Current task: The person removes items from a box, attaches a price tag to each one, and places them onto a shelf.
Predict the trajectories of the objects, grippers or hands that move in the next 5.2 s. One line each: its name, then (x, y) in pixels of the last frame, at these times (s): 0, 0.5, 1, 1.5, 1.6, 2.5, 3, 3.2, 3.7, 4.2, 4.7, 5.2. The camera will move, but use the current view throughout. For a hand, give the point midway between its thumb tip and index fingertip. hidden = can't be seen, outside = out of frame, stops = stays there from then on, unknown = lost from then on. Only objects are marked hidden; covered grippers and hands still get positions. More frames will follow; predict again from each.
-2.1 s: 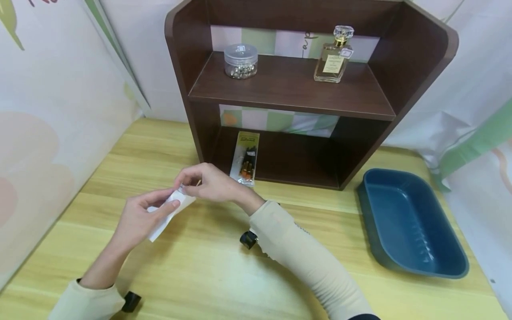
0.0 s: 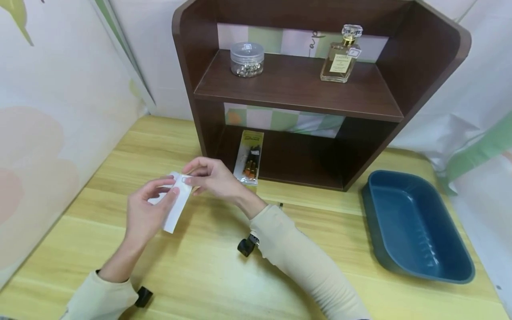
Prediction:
white label backing sheet: (177, 204) (177, 207) (177, 209) (178, 210) (179, 210) (173, 207) (153, 205) (151, 206) (142, 209) (140, 204) stops
small white price tag sticker: (185, 180) (184, 178) (185, 179) (188, 183) (189, 183) (196, 185) (218, 189) (230, 188) (258, 191) (279, 196) (285, 204) (281, 212)
left hand: (187, 186) (187, 186) (187, 188) (191, 191) (192, 192) (185, 189) (186, 193) (186, 194) (181, 198) (180, 194) (225, 203) (276, 230)
right hand: (195, 178) (195, 179) (192, 177) (196, 182) (197, 183) (207, 185) (231, 188) (244, 188) (272, 191) (293, 198) (299, 203) (294, 209)

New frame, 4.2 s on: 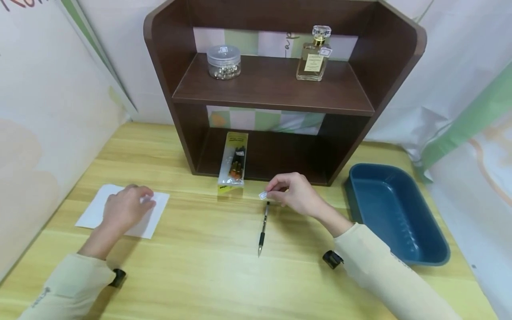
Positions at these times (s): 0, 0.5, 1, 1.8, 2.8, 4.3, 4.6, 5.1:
small white price tag sticker: (263, 195) (270, 202) (267, 210) (266, 213) (266, 212) (268, 208) (271, 196) (277, 185)
black and clear pen: (263, 228) (263, 228) (263, 228) (262, 228) (264, 229) (266, 227) (268, 214) (274, 204)
left hand: (165, 198) (210, 205) (262, 228) (274, 231) (273, 233) (280, 223) (280, 212) (287, 202)
right hand: (277, 195) (283, 200) (279, 206) (276, 209) (297, 193) (427, 21) (424, 25) (425, 25)

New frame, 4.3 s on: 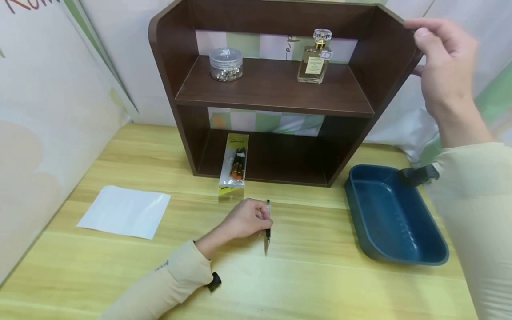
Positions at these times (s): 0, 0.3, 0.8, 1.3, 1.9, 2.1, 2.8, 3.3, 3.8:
small white price tag sticker: (269, 209) (272, 196) (278, 186) (284, 172) (294, 155) (295, 149) (294, 146) (293, 151) (293, 152)
black and clear pen: (268, 227) (269, 214) (275, 204) (282, 189) (293, 172) (295, 166) (294, 160) stops
left hand: (281, 223) (281, 212) (288, 203) (296, 188) (307, 169) (307, 163) stops

